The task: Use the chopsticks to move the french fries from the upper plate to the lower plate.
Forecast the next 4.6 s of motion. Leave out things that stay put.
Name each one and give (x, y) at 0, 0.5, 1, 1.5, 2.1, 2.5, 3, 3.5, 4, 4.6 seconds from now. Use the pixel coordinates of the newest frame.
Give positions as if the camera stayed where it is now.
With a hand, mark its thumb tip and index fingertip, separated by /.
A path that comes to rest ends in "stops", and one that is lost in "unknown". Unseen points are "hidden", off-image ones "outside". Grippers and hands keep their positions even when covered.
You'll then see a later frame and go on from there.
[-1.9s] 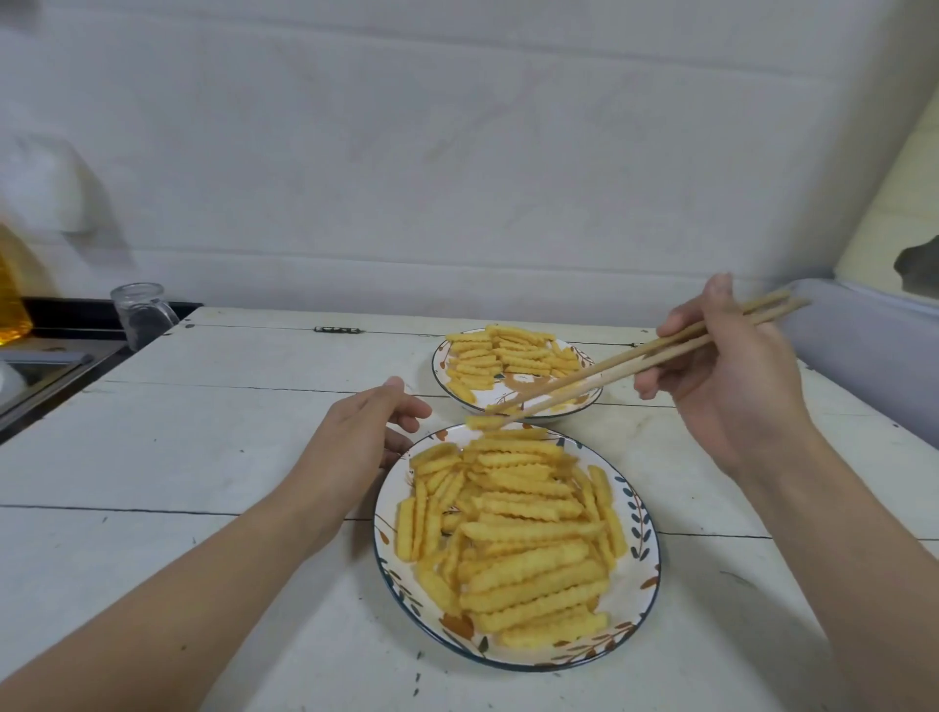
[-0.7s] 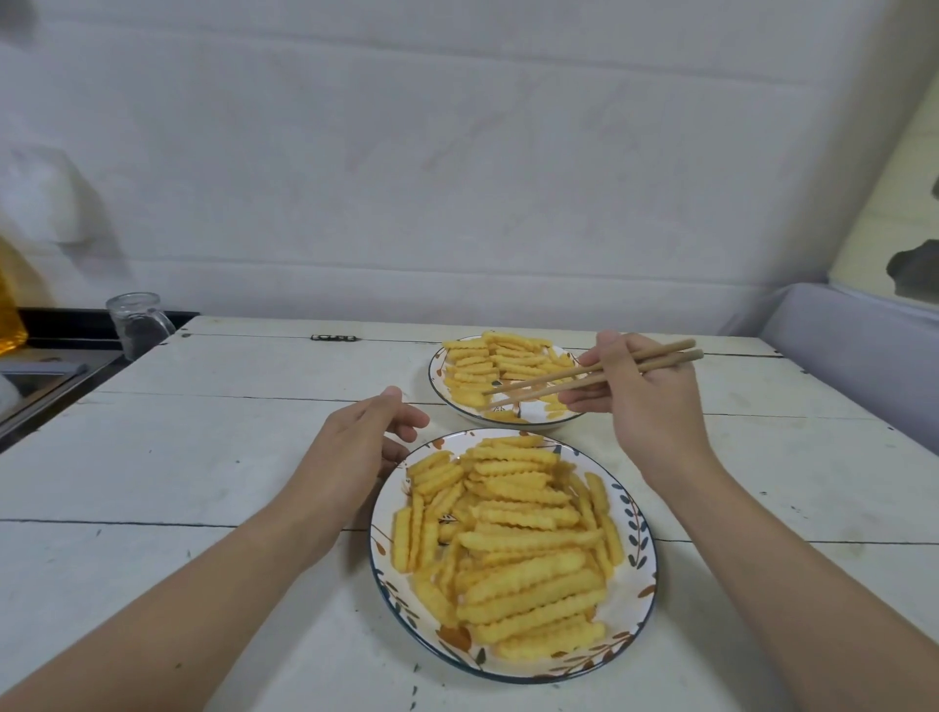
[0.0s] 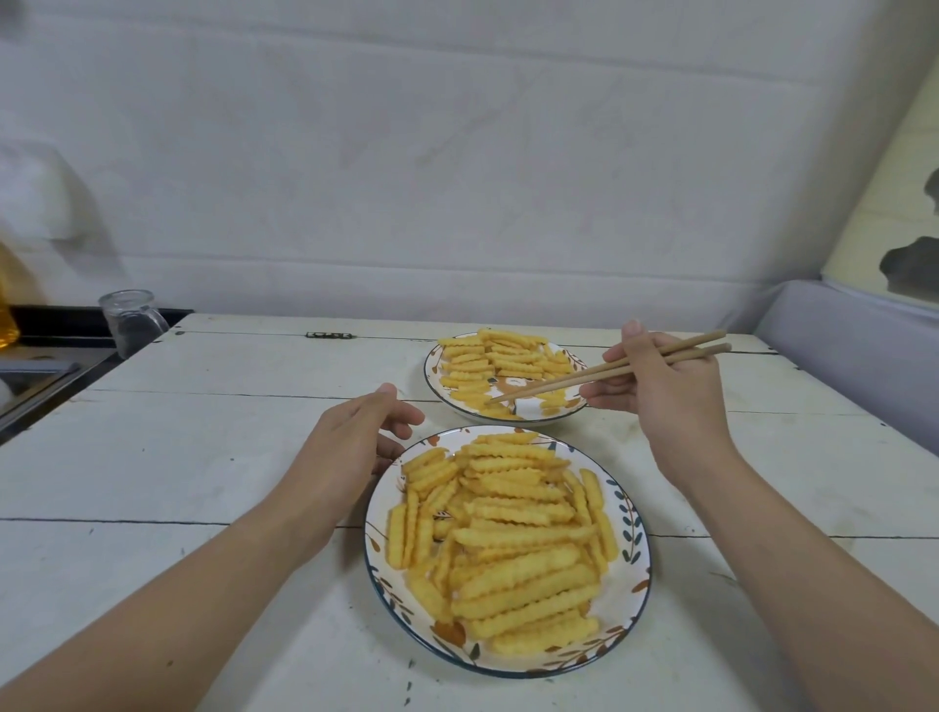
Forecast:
pair of wooden chopsticks: (612, 368) (614, 362) (594, 382) (618, 369) (585, 397) (622, 361) (634, 369) (573, 393) (582, 374) (607, 368)
thick crinkle-cut fry: (475, 399) (480, 391) (431, 471) (431, 471) (431, 471) (431, 471) (431, 471) hidden hidden hidden
golden crinkle-cut fry: hidden hidden (496, 408) (496, 408) (451, 488) hidden hidden hidden hidden hidden
thin golden fry: hidden hidden hidden hidden hidden hidden (509, 415) (421, 472) (391, 505) (391, 505)
right hand: (629, 319)/(607, 358) (650, 308)/(618, 350) (633, 308)/(608, 355) (635, 316)/(612, 355) (639, 303)/(614, 362) (665, 292)/(641, 336) (650, 318)/(632, 356) (630, 304)/(603, 361) (623, 306)/(593, 351) (625, 315)/(599, 359)

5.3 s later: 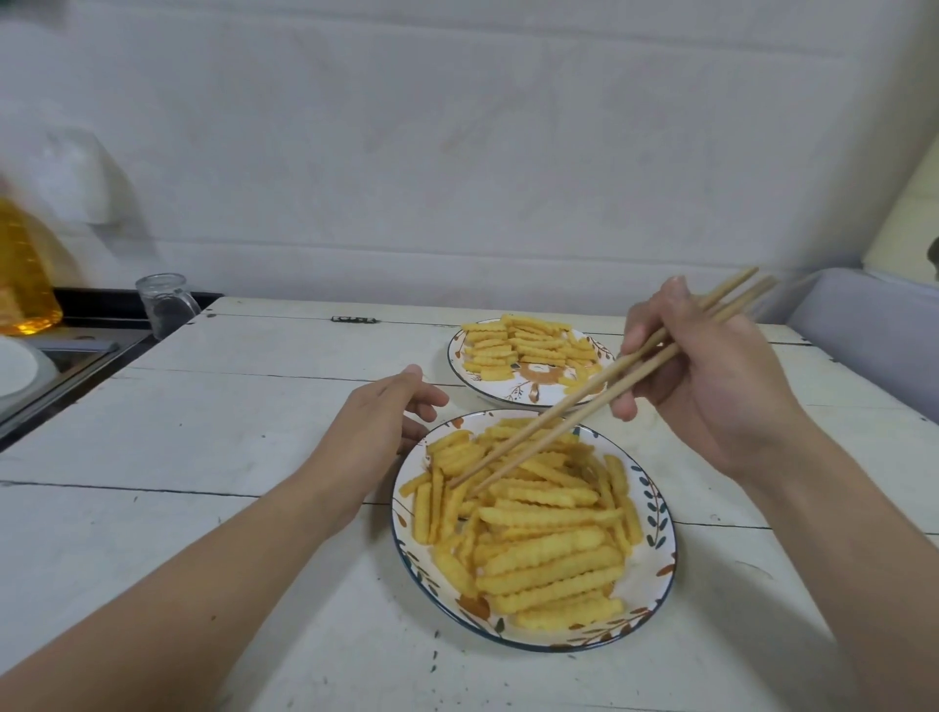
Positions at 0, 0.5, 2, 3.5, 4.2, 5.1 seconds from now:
pair of wooden chopsticks: (613, 380) (669, 324) (638, 360) (606, 382) (671, 329) (620, 341)
right hand: (666, 281)/(632, 347) (722, 274)/(683, 308) (688, 274)/(667, 326) (686, 275)/(654, 334) (713, 288)/(677, 318) (625, 290)/(612, 329)

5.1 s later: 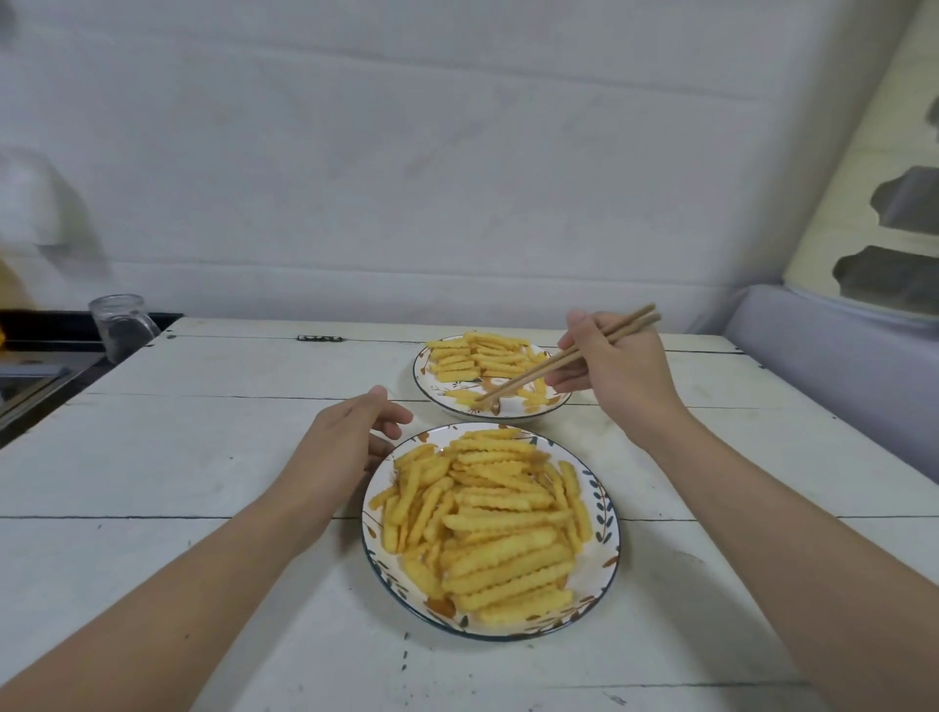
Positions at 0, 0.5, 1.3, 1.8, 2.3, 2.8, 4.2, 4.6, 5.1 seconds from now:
pair of wooden chopsticks: (569, 357) (694, 355) (541, 338) (692, 330) (712, 326) (636, 361) (642, 360) (647, 355) (693, 391)
slim golden fry: (480, 404) (549, 438) hidden hidden hidden hidden hidden hidden hidden
slender yellow fry: (461, 395) (461, 395) (459, 393) (566, 427) (557, 480) stops
short yellow fry: hidden hidden hidden hidden hidden (536, 400) (535, 403) (526, 391) (584, 494)
right hand: (572, 311)/(562, 346) (726, 272)/(692, 337) (540, 294)/(530, 330) (727, 240)/(695, 311) (737, 256)/(710, 312) (655, 314)/(632, 351) (658, 311)/(636, 349) (683, 300)/(648, 343) (719, 297)/(708, 357)

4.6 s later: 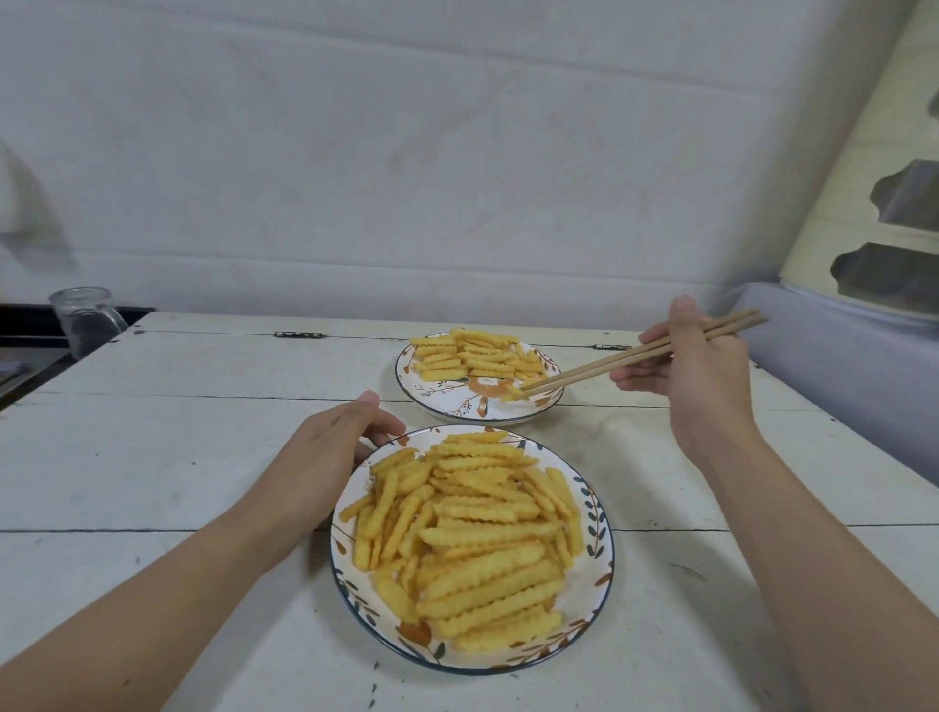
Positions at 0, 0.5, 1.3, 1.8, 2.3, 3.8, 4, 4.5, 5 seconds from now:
pair of wooden chopsticks: (643, 354) (692, 393) (629, 362) (634, 360) (632, 361) (646, 363) (638, 365) (704, 356) (706, 360)
short yellow fry: (514, 392) (575, 507) (581, 569) stops
stubby yellow fry: hidden (533, 388) (528, 384) (526, 401) (511, 401) (561, 547) stops
right hand: (682, 295)/(644, 341) (721, 291)/(709, 356) (636, 319)/(614, 352) (666, 304)/(637, 347) (657, 308)/(627, 349) (663, 312)/(641, 351) (653, 315)/(632, 355) (770, 277)/(746, 326) (750, 300)/(730, 339)

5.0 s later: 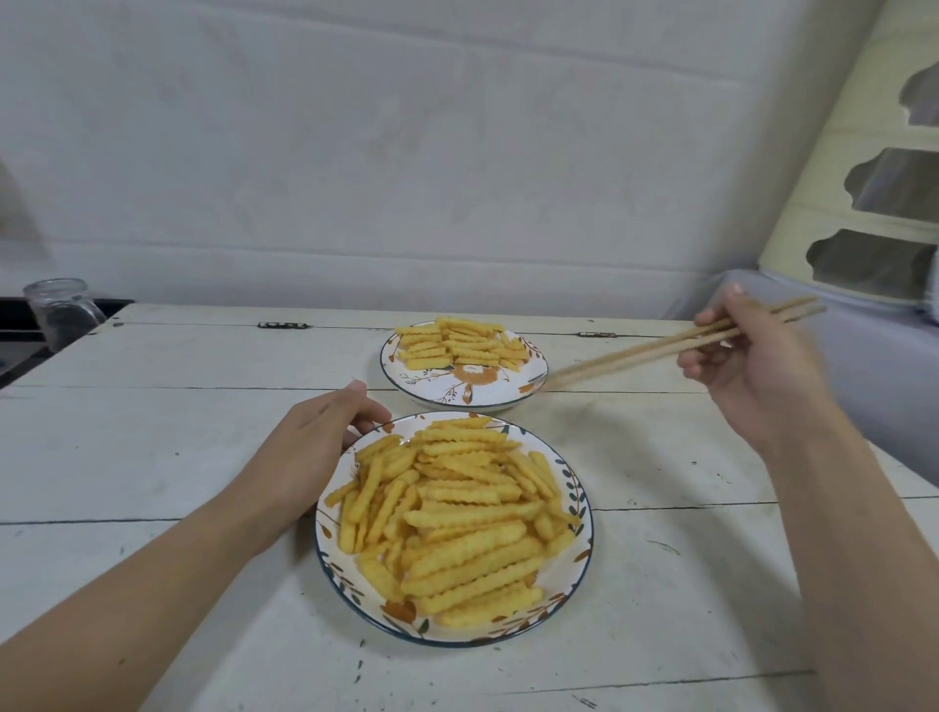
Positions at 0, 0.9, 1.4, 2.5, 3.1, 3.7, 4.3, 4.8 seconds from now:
pair of wooden chopsticks: (682, 344) (606, 339) (670, 352) (564, 342) (554, 352) (614, 351) (606, 371) (571, 387)
tapered crinkle-cut fry: hidden (512, 351) (532, 423) (548, 502) stops
long crinkle-cut fry: hidden hidden hidden (462, 352) (461, 362) (468, 412) (474, 469) (457, 469)
right hand: (725, 284)/(705, 322) (627, 300)/(594, 331) (730, 265)/(688, 325) (586, 309)/(559, 334) (566, 315)/(545, 344) (667, 279)/(627, 330) (653, 282)/(628, 340) (619, 300)/(594, 354)

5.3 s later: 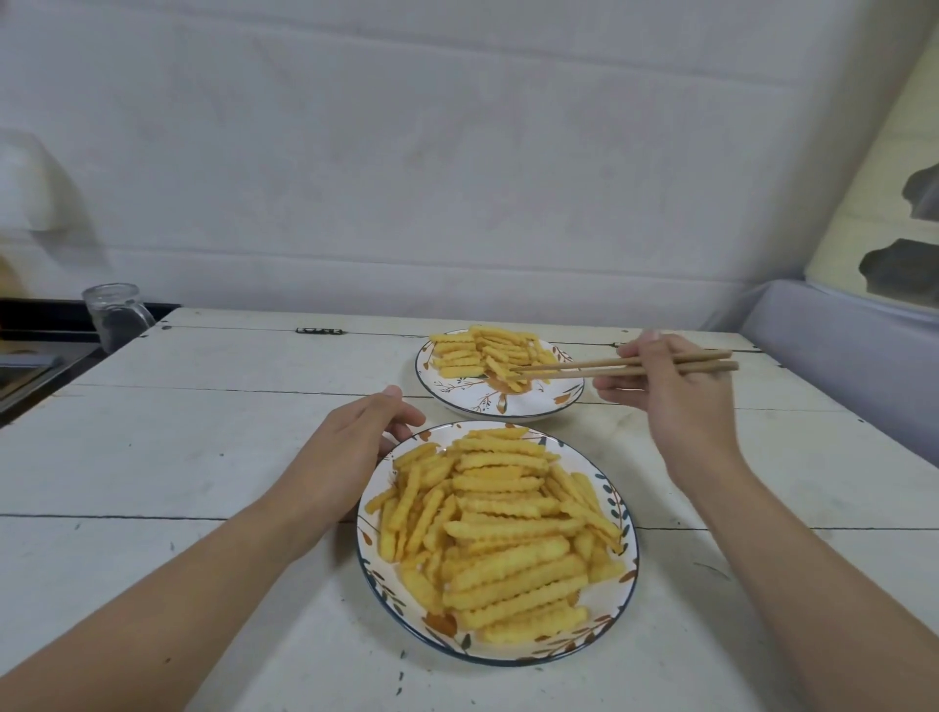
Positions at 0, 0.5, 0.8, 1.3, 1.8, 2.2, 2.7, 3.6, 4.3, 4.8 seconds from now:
pair of wooden chopsticks: (625, 367) (664, 348) (666, 378) (688, 346) (568, 353) (594, 361) (580, 374) (624, 359) (652, 358) (648, 339)
thick crinkle-cut fry: (506, 376) (497, 378) (502, 460) stops
pale crinkle-cut fry: (461, 371) (461, 371) (461, 371) (461, 371) (460, 374) (476, 391) (428, 431) (429, 458) stops
golden crinkle-cut fry: hidden hidden hidden hidden hidden hidden hidden (512, 373) (507, 430) (502, 447)
right hand: (649, 329)/(622, 357) (713, 292)/(673, 336) (714, 293)/(686, 349) (741, 282)/(708, 325) (578, 313)/(557, 341) (613, 317)/(591, 348) (643, 297)/(604, 348) (647, 318)/(615, 351) (702, 279)/(672, 334) (685, 296)/(652, 328)

